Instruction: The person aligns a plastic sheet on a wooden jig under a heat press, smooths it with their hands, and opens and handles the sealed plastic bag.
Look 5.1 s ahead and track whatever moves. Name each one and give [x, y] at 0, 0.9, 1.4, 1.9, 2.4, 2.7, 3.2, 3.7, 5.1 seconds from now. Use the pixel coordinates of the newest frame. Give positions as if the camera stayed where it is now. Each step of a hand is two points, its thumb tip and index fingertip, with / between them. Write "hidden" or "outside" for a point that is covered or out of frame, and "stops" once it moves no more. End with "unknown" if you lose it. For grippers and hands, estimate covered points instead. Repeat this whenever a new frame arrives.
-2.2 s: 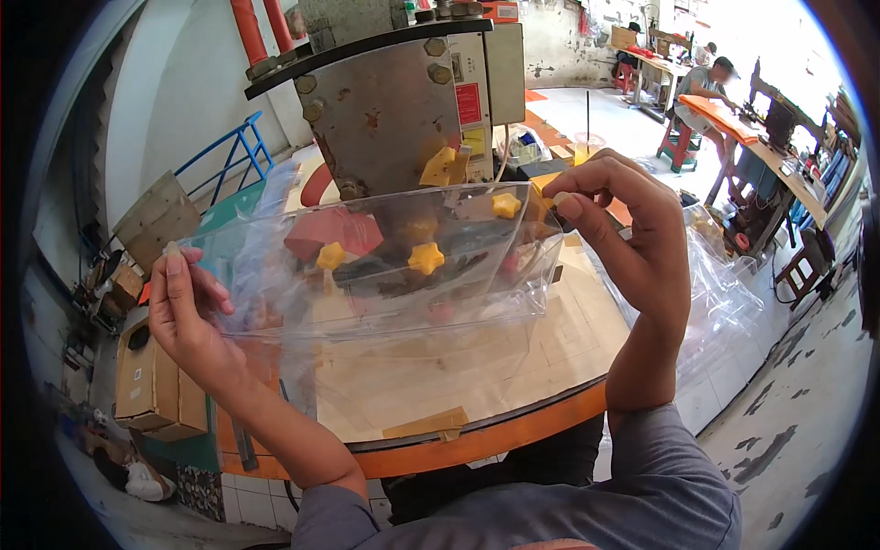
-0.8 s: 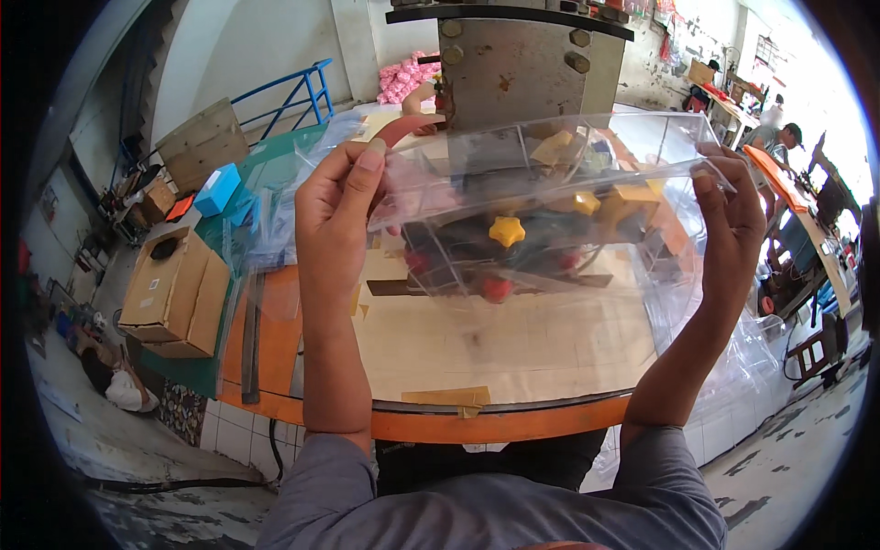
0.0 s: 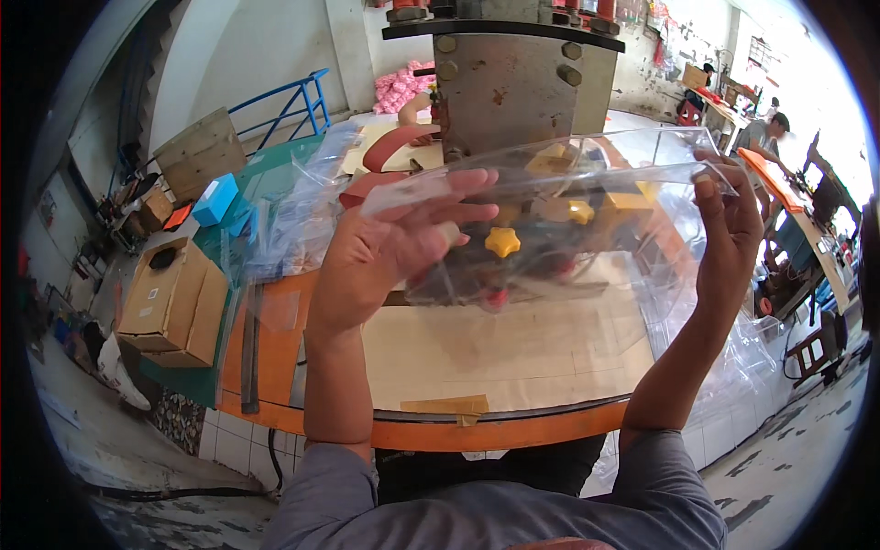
clear plastic bag: [543, 220] [475, 278] [470, 287] [477, 305] [515, 202] [488, 205] [507, 275] [650, 250] [629, 250]
left hand: [437, 237]/[471, 178] [501, 270]/[528, 227] [505, 277]/[521, 191] [518, 302]/[556, 178] [291, 217]/[401, 111] [332, 201]/[441, 115] [449, 256]/[537, 179] [555, 403]/[593, 244] [518, 297]/[513, 309]
right hand: [702, 175]/[698, 167] [574, 301]/[570, 235] [575, 290]/[593, 200] [628, 260]/[634, 239] [728, 199]/[728, 183] [670, 227]/[680, 197] [589, 283]/[609, 257] [715, 204]/[717, 197] [772, 205]/[777, 195]

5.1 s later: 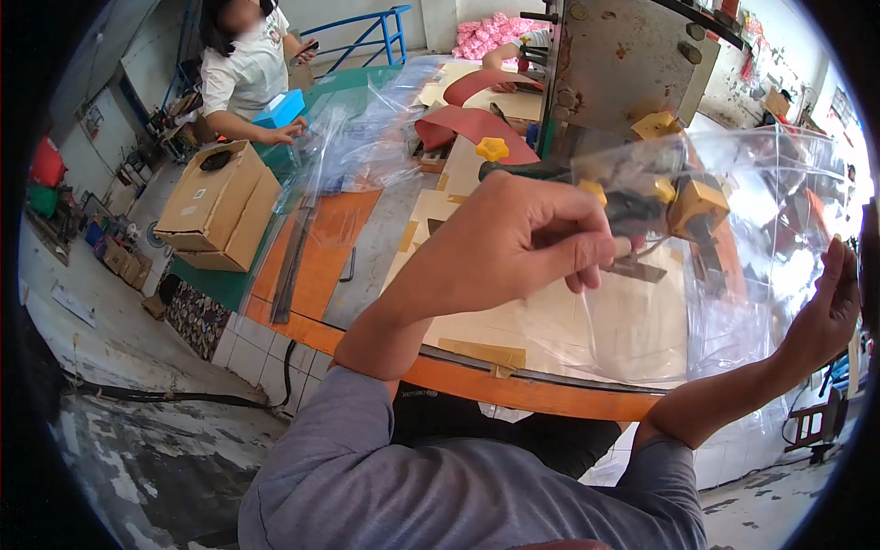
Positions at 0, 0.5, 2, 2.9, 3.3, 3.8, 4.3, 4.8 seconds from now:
clear plastic bag: [708, 241] [683, 222] [744, 325] [586, 275] [571, 268] [614, 293] [685, 316] [646, 302]
left hand: [609, 251]/[597, 263] [585, 172]/[583, 199] [658, 386]/[687, 274] [551, 181]/[568, 157] [585, 231]/[614, 210] [617, 275]/[646, 257] [642, 261]/[630, 236] [608, 212]/[617, 220]
right hand: [834, 250]/[839, 243] [821, 240]/[820, 235] unknown

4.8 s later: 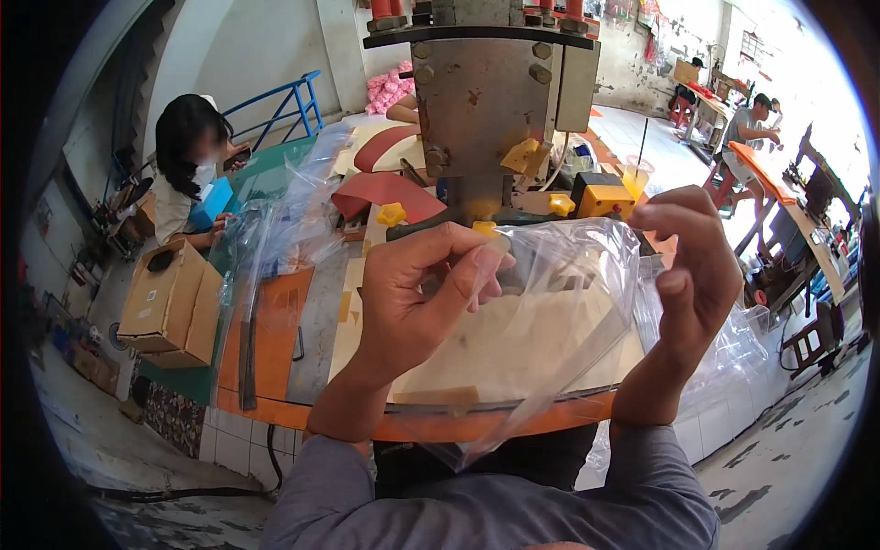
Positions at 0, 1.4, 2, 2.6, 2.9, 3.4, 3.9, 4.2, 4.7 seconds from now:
clear plastic bag: [536, 323] [543, 336] [544, 354] [560, 377] [570, 374] [586, 300] [525, 250] [516, 244] [527, 243]
left hand: [484, 253]/[499, 257] [529, 296]/[525, 279] [539, 295]/[544, 285] [587, 316]/[584, 292] [588, 355]/[574, 333] [459, 297]/[453, 286] [374, 168]/[384, 179] [390, 169]/[389, 169] [399, 180]/[400, 155]
right hand: [662, 282]/[646, 208] [609, 315]/[610, 289] [615, 339]/[626, 288] [633, 323]/[637, 258] [666, 286]/[680, 247] [737, 174]/[733, 186] [704, 175]/[695, 177] [692, 167]/[684, 169] [692, 163]/[684, 166]

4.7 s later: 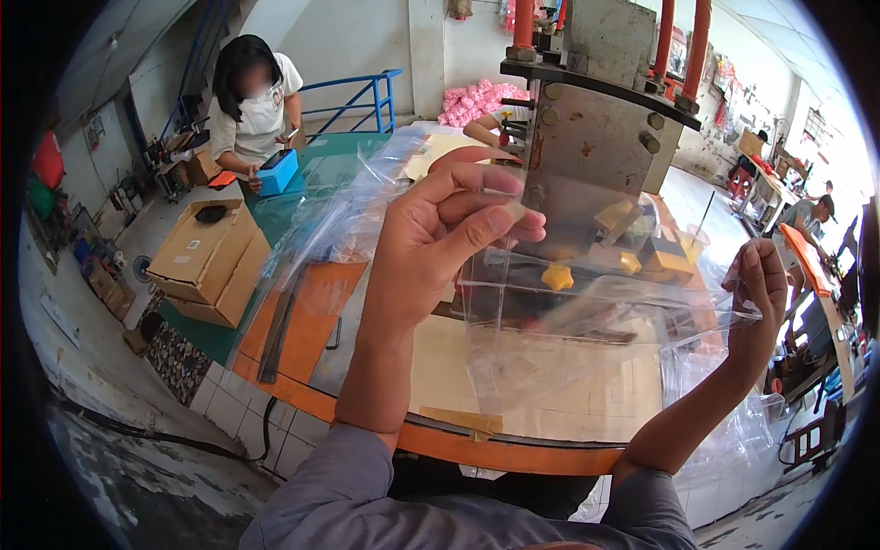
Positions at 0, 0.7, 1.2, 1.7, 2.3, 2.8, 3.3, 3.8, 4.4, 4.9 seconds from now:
clear plastic bag: [598, 296] [607, 290] [611, 294] [606, 295] [610, 294] [618, 295] [618, 300] [606, 302] [615, 321] [607, 354]
left hand: [504, 210]/[507, 185] [508, 207]/[522, 225] [519, 216]/[525, 207] [514, 213]/[517, 199] [522, 222]/[520, 204] [513, 211]/[538, 237] [531, 219]/[545, 215] [526, 218]/[529, 211] [394, 151]/[430, 166] [224, 303]/[222, 314]
right hand: [751, 249]/[743, 250] [758, 248]/[749, 247] [752, 245]/[745, 248] [753, 248]/[741, 254] [756, 255]/[747, 265] [761, 250]/[752, 261] [758, 253]/[750, 256] [755, 259]/[742, 269] [766, 271]/[753, 277] [759, 290]/[754, 296]

